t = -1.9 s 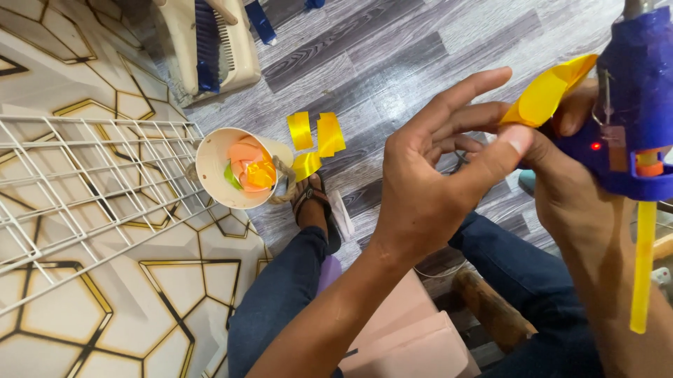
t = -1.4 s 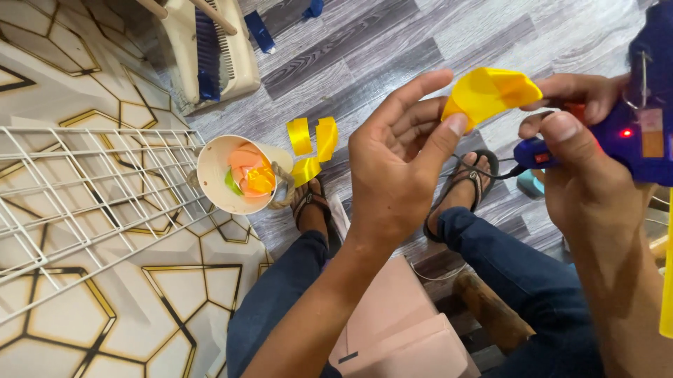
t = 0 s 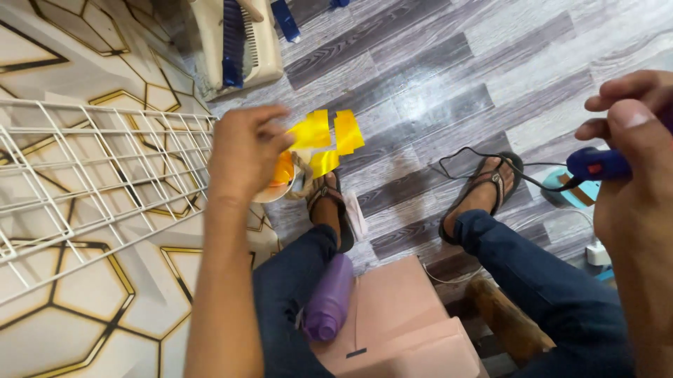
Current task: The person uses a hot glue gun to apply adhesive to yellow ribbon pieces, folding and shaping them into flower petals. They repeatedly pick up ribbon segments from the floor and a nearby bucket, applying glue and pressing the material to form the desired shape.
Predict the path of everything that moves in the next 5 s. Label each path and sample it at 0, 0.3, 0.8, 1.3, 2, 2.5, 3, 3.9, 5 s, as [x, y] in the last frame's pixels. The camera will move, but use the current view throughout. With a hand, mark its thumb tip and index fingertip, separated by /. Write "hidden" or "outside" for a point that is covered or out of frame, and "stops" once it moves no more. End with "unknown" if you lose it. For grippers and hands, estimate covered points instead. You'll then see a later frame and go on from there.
blue hot glue gun: [615, 163] [601, 166] [594, 180] [592, 125] [539, 148] [631, 161] [526, 202] [534, 203] [637, 101]
yellow ribbon piece: [324, 162] [324, 162] [333, 149] [354, 155] [553, 215] [455, 163] [407, 131] [407, 130] [488, 158]
left hand: [292, 141]/[290, 110] [260, 149]/[258, 149] [330, 169]/[330, 158] [346, 140]/[347, 138] [454, 176]/[437, 116] [448, 135]/[431, 167] [420, 118]/[413, 106] [422, 119]/[420, 109] [478, 156]/[474, 146]
right hand: [618, 110]/[626, 112] [606, 118]/[607, 120] [603, 138]/[603, 135] [513, 146]/[518, 141] [470, 177]/[490, 166] [533, 160]/[547, 168] [492, 193]/[507, 214] [503, 188]/[514, 216] [558, 156]/[571, 144]

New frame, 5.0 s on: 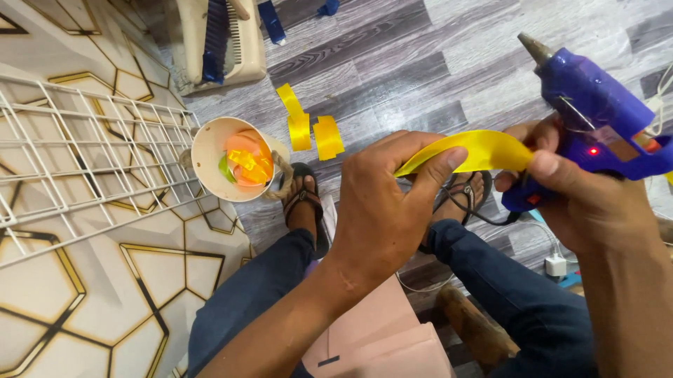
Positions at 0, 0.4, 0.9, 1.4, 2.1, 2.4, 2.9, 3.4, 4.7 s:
blue hot glue gun: [594, 113] [576, 121] [554, 131] [534, 140] [548, 134] [532, 143] [510, 182] [513, 180] [575, 103]
yellow ribbon piece: [471, 149] [459, 160] [445, 170] [436, 170] [432, 171] [432, 172] [367, 91] [412, 89] [433, 115]
left hand: [460, 152]/[455, 146] [458, 151]/[462, 161] [477, 170]/[471, 159] [469, 167]/[467, 160] [470, 166]/[453, 132] [466, 169]/[451, 130] [387, 79]/[361, 48] [432, 84]/[406, 38] [456, 106]/[441, 68]
right hand: [527, 160]/[539, 151] [491, 179]/[528, 165] [475, 194]/[518, 171] [460, 194]/[504, 178] [468, 194]/[508, 177] [451, 180]/[498, 185] [461, 179]/[479, 176] [468, 171]/[493, 184] [499, 126]/[510, 125]

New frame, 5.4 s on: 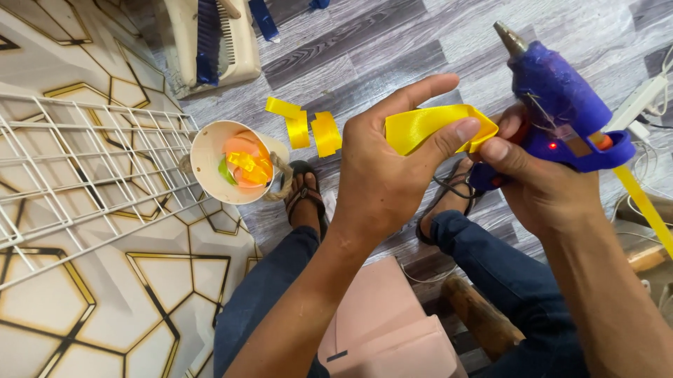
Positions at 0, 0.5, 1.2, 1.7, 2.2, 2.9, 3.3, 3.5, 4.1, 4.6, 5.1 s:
blue hot glue gun: [560, 105] [574, 106] [571, 105] [595, 105] [520, 201] [502, 195] [496, 197] [491, 200] [614, 96] [629, 109] [638, 115]
yellow ribbon piece: [436, 125] [440, 127] [439, 126] [459, 123] [427, 88] [442, 98] [442, 98] [441, 97] [476, 119] [508, 123] [505, 130]
left hand: [472, 123]/[460, 85] [479, 124]/[459, 80] [475, 118]/[451, 76] [447, 118]/[439, 81] [394, 86]/[366, 39] [415, 94]/[385, 38] [410, 92]/[383, 39] [409, 92]/[382, 40] [449, 109]/[423, 55] [477, 134]/[458, 84] [481, 143]/[463, 88]
right hand: [485, 144]/[504, 128] [486, 140]/[513, 135] [476, 140]/[510, 135] [486, 140]/[522, 136] [474, 190]/[488, 185] [468, 189]/[488, 202] [467, 191]/[494, 209] [467, 192]/[499, 210] [509, 125]/[539, 115] [535, 123]/[562, 123] [532, 138]/[561, 136]

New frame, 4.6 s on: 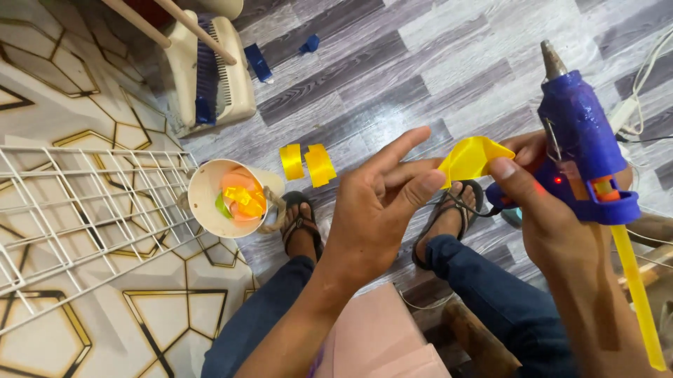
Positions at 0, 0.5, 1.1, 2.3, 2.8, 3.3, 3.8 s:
blue hot glue gun: [579, 142] [587, 147] [588, 161] [492, 209] [479, 211] [475, 213] [472, 209]
yellow ribbon piece: [473, 158] [471, 164] [470, 172] [402, 124] [407, 129] stops
left hand: [438, 172]/[426, 124] [445, 179]/[429, 128] [444, 177]/[424, 126] [379, 138]/[336, 85] [386, 144]/[343, 87] [391, 145]/[352, 88] [392, 146]/[350, 88]
right hand: [500, 156]/[524, 154] [498, 169]/[524, 166] [497, 183]/[521, 182] [446, 214]/[481, 222] [434, 208]/[470, 225] [433, 210]/[468, 232] [434, 209]/[468, 233]

